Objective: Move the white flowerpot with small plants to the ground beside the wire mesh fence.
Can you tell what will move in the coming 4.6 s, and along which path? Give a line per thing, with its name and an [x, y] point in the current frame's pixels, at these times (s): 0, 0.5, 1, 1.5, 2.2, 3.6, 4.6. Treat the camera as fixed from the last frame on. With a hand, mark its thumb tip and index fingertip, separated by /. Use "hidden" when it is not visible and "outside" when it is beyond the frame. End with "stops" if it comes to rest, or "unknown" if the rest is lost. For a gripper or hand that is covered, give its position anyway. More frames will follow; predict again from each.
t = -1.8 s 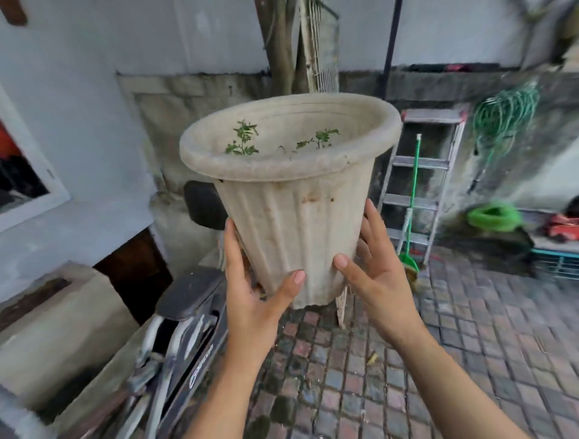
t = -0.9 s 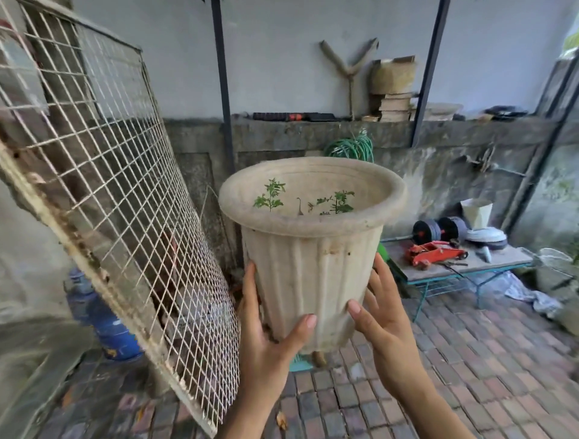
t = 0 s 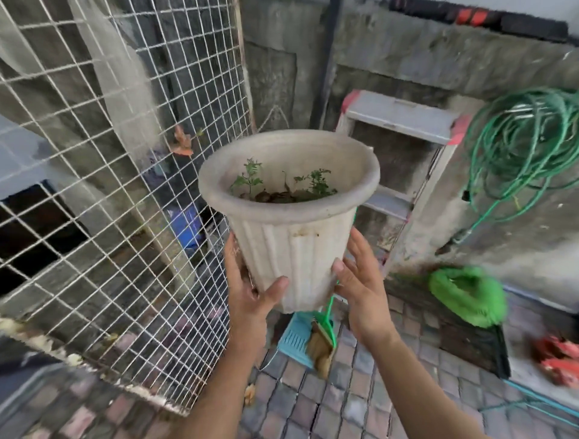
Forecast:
white ribbed flowerpot with small plants: [289, 217] [289, 229] [275, 277] [271, 293] [276, 293] [282, 298] [278, 294]
left hand: [297, 282]/[234, 227] [295, 257]/[260, 234] [281, 298]/[258, 284] [276, 311]/[254, 298] [282, 311]/[261, 300] [267, 301]/[262, 287] [261, 296]/[260, 280]
right hand: [333, 257]/[344, 224] [311, 249]/[312, 234] [287, 291]/[291, 276] [282, 304]/[286, 292] [287, 306]/[292, 296] [293, 296]/[298, 283] [288, 293]/[293, 281]

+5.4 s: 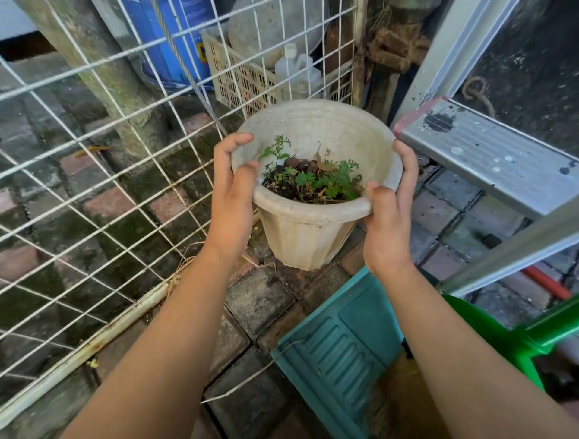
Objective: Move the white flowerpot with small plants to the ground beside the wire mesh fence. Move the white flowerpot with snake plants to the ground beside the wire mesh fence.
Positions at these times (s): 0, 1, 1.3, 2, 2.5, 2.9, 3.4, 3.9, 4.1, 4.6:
white ribbed flowerpot with small plants: [315, 183] [312, 188] [315, 183] [283, 155] [283, 155] hidden hidden hidden hidden hidden
left hand: [255, 164]/[256, 138] [263, 171]/[247, 136] [255, 171]/[244, 134] unknown
right hand: [368, 184]/[389, 146] [376, 185]/[383, 149] [381, 187]/[379, 155] unknown

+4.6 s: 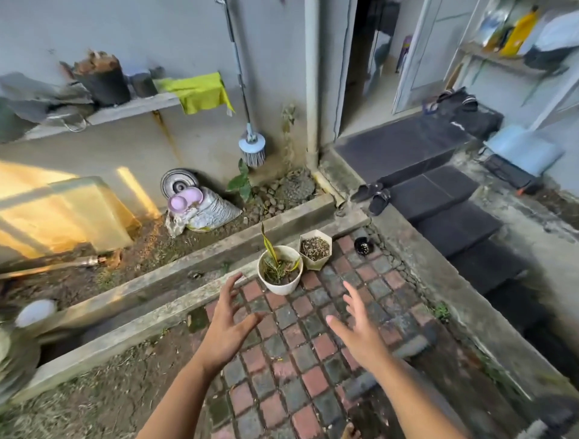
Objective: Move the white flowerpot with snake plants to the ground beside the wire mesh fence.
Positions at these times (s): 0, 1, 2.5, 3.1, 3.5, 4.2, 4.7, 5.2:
white flowerpot with snake plant: [280, 270] [280, 270] [293, 283] [295, 280] [290, 284] [298, 240] [325, 119] hidden
left hand: [263, 309]/[245, 270] [280, 293]/[259, 274] [289, 305]/[271, 279] [295, 309]/[273, 285] [288, 307]/[275, 283] [294, 269]/[268, 241] [286, 157]/[257, 95] unknown
right hand: [325, 317]/[341, 281] [289, 288]/[302, 275] [296, 303]/[314, 286] [300, 307]/[311, 282] [293, 305]/[310, 282] [299, 268]/[323, 240] [308, 167]/[398, 125] unknown

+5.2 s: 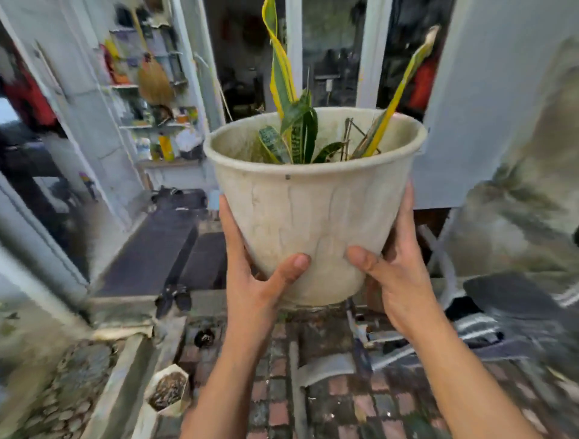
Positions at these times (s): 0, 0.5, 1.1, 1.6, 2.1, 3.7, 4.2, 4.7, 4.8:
white flowerpot with snake plant: [315, 204] outside outside hidden hidden outside outside outside outside
left hand: [309, 259]/[227, 191] outside outside unknown
right hand: [340, 245]/[395, 170] outside unknown

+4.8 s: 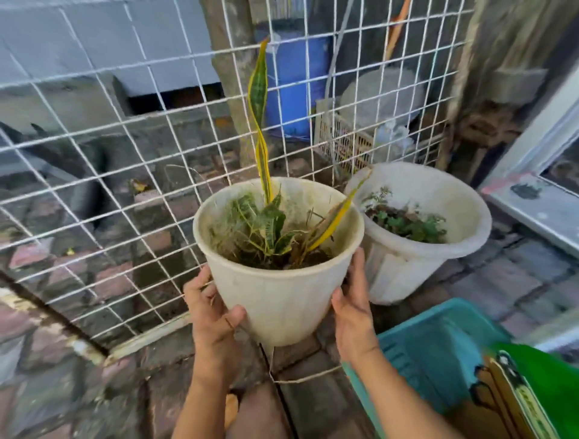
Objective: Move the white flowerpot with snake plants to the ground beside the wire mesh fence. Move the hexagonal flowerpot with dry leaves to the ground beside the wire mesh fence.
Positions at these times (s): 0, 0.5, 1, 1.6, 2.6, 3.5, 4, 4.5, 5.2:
white flowerpot with snake plant: [279, 260] [279, 277] [290, 274] [293, 275] [298, 275] [292, 263] [292, 263] [292, 263] hidden
left hand: [258, 312]/[216, 271] [256, 333]/[225, 283] [269, 340]/[234, 285] [231, 277]/[240, 246] [238, 280]/[243, 251] [241, 283]/[217, 250] unknown
right hand: [330, 289]/[344, 250] [331, 315]/[340, 276] [351, 301]/[352, 273] [356, 274]/[360, 247] [363, 263]/[356, 245] [351, 283]/[361, 251] unknown

